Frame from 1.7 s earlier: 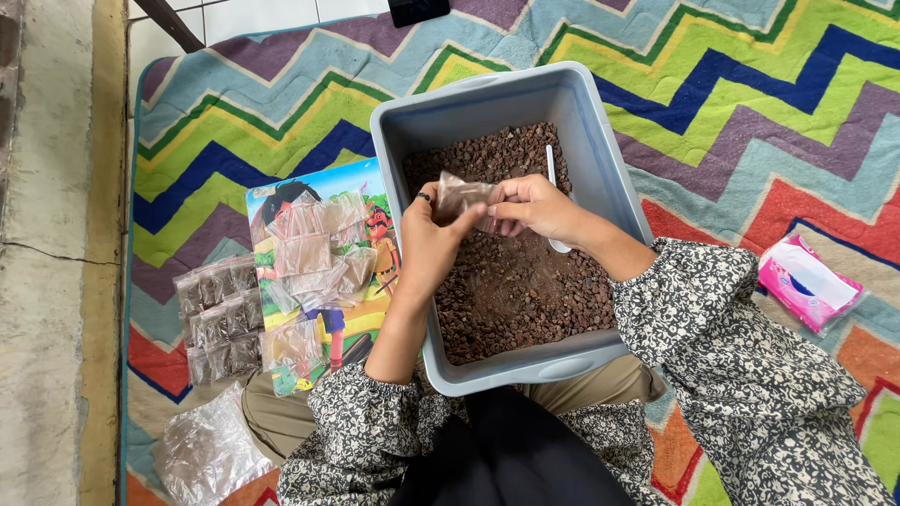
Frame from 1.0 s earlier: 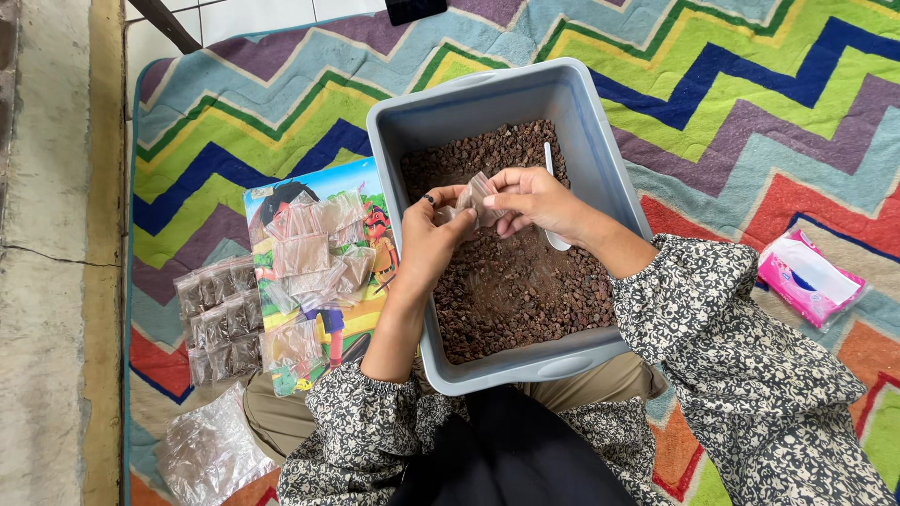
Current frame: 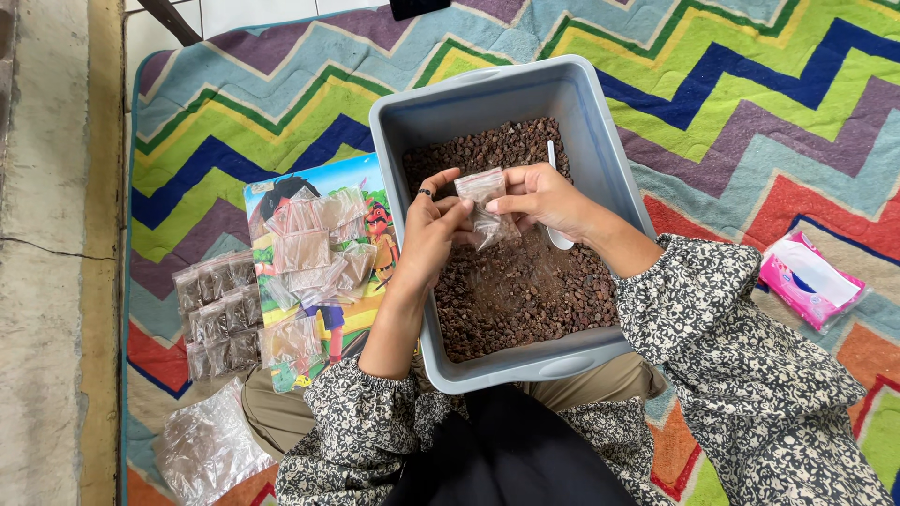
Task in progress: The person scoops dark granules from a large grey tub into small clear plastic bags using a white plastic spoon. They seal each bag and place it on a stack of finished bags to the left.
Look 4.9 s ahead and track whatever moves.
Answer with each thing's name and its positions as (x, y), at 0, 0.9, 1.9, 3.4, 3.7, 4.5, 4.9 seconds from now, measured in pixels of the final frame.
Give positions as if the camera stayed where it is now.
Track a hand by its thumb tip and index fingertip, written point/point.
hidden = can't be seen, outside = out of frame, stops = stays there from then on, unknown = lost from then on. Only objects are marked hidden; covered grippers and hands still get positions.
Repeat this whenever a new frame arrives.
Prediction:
small clear zip bag of granules: (487, 207) (471, 203) (474, 199) (187, 290) (209, 286) (202, 286) (198, 287)
left hand: (472, 203)/(460, 175) (476, 204)/(455, 171) (474, 197)/(474, 186) (180, 294)/(169, 286) (206, 292)/(199, 288) (43, 315)/(24, 305) (231, 303)/(223, 292)
right hand: (488, 207)/(483, 200) (491, 220)/(491, 215) (497, 198)/(496, 202) (198, 290)/(205, 288) (219, 288)/(223, 285) (25, 268)/(30, 255) (295, 242)/(297, 230)

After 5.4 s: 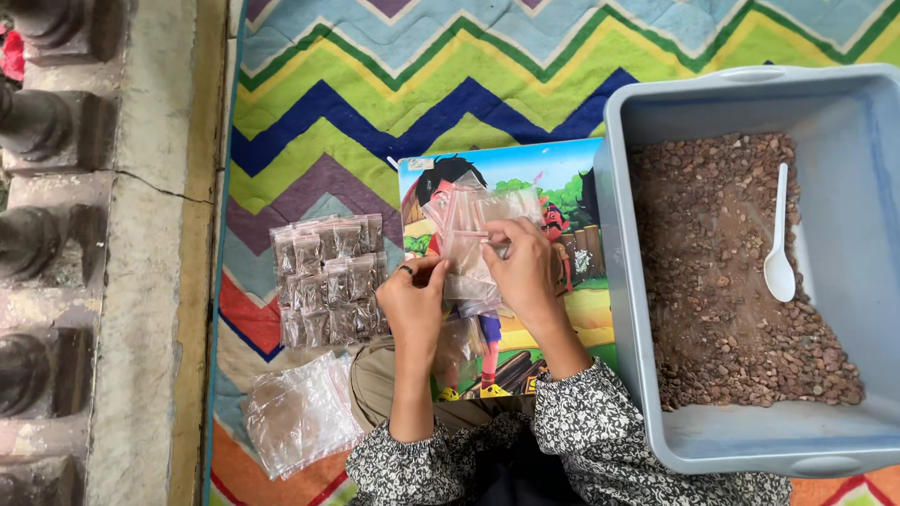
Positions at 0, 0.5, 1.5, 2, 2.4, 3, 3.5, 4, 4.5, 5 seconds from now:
small clear zip bag: (465, 253) (466, 303) (754, 277) (728, 254) (745, 256) (738, 256) (742, 257) (740, 263) (736, 262) (729, 258)
left hand: (445, 262)/(438, 260) (423, 300)/(418, 292) (786, 253)/(790, 238) (752, 292)/(765, 220) (760, 288)/(773, 220) (768, 283)/(759, 258) (761, 297)/(772, 225) (754, 294)/(773, 244) (735, 289)/(758, 245) (735, 285)/(740, 235)
right hand: (486, 247)/(487, 230) (500, 333)/(496, 299) (771, 286)/(771, 281) (745, 268)/(746, 261) (775, 234)/(759, 251) (748, 265)/(743, 249) (755, 258)/(759, 232) (749, 263)/(752, 236) (795, 234)/(785, 217) (761, 227)/(764, 174)

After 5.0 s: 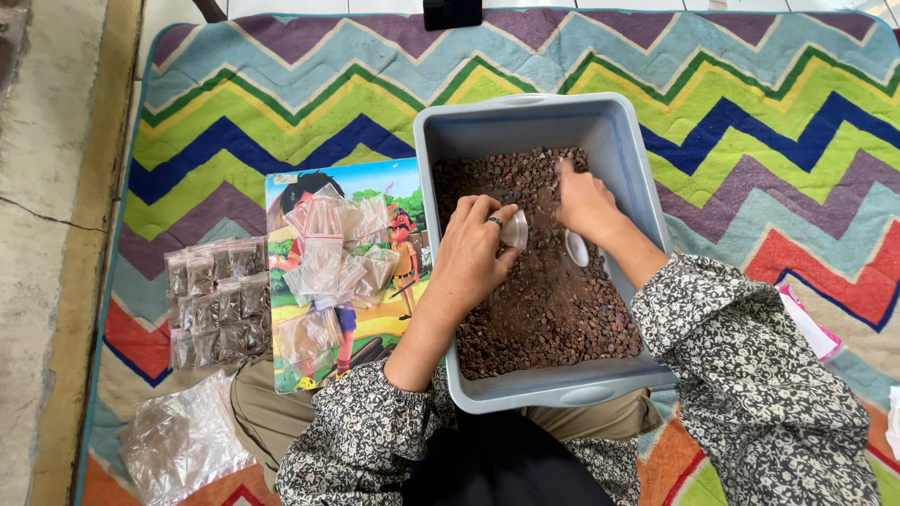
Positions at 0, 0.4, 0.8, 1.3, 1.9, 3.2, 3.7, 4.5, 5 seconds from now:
small clear zip bag: (513, 231) (512, 225) (511, 222) (508, 217) (502, 213) (504, 224) stops
white plastic spoon: (572, 228) (554, 188) (556, 170) (521, 295) (590, 166) (549, 307) (569, 187) stops
left hand: (516, 251)/(512, 209) (515, 250)/(510, 204) (516, 244)/(509, 198) (513, 241)/(507, 191) (506, 234)/(500, 191) (512, 245)/(501, 204) (508, 243)/(496, 204) (519, 243)/(497, 206) (514, 238)/(498, 199)
right hand: (561, 214)/(560, 173) (547, 176)/(553, 173) (565, 143)/(566, 142) (509, 257)/(506, 263) (622, 127)/(618, 118) (527, 283)/(533, 288) (589, 145)/(579, 140) (590, 175)/(594, 154) (604, 165)/(603, 161)

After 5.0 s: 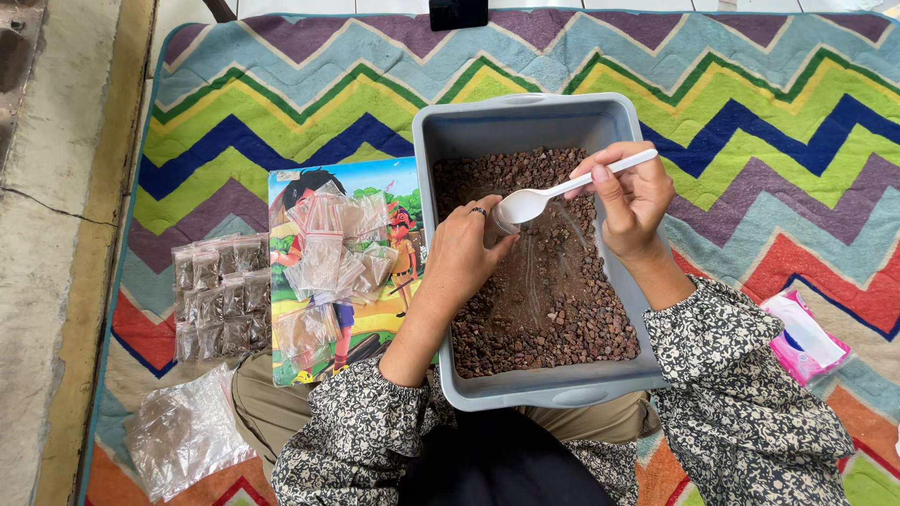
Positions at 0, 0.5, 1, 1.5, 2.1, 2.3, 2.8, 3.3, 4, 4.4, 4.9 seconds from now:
white plastic spoon: (565, 187) (548, 252) (560, 272) (585, 168) (584, 174) (583, 176) (581, 179) (553, 179) (536, 227) (595, 161) (586, 173)
right hand: (600, 166)/(599, 162) (545, 223)/(538, 223) (550, 233)/(540, 237) (621, 132)/(619, 119) (618, 142)/(629, 118) (618, 144)/(630, 121) (615, 149)/(627, 127) (573, 160)/(572, 153) (547, 187)/(536, 185) (643, 134)/(653, 116) (630, 147)/(635, 133)

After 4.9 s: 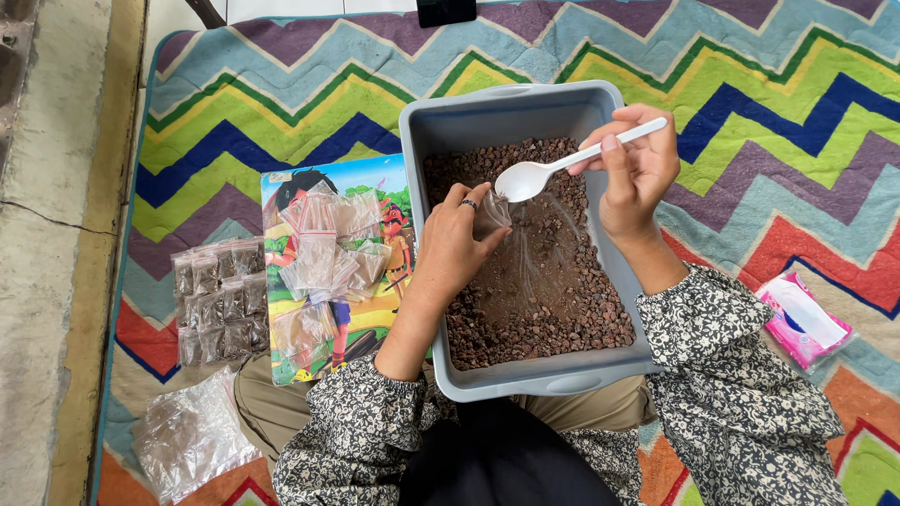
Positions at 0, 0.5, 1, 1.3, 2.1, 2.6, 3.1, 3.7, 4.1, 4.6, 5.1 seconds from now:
white plastic spoon: (571, 160) (523, 199) (542, 250) (556, 188) (560, 163) (557, 273) (562, 176) (564, 166) (561, 166) (567, 213) (564, 238)
right hand: (613, 133)/(618, 119) (541, 176)/(531, 170) (537, 205)/(526, 211) (580, 141)/(570, 135) (584, 138)/(578, 138) (543, 240)/(540, 243) (596, 128)/(593, 117) (596, 130)/(607, 107) (599, 134)/(609, 112) (574, 179)/(565, 151) (564, 202)/(553, 175)

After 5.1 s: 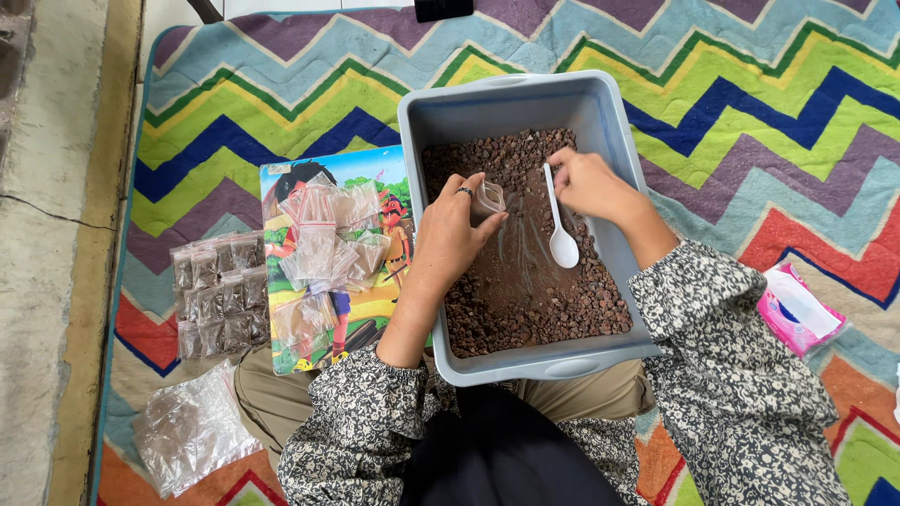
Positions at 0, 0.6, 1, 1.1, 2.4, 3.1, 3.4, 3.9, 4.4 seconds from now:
small clear zip bag: (487, 200) (508, 186) (502, 193) (504, 187) (500, 204) (500, 204) (501, 185) (495, 186) (485, 187)
left hand: (502, 216)/(480, 178) (516, 209)/(497, 175) (512, 217)/(481, 224) (516, 201)/(490, 223) (505, 203)/(505, 205) (505, 202)/(506, 205) (498, 197)/(492, 173) (480, 182)/(481, 157) (490, 194)/(479, 164)
right hand: (562, 191)/(550, 165) (511, 204)/(496, 194) (521, 189)/(521, 187) (523, 186)/(523, 185) (510, 209)/(514, 206) (514, 206)/(514, 206) (526, 187)/(527, 186) (506, 197)/(507, 203) (505, 202)/(501, 206)

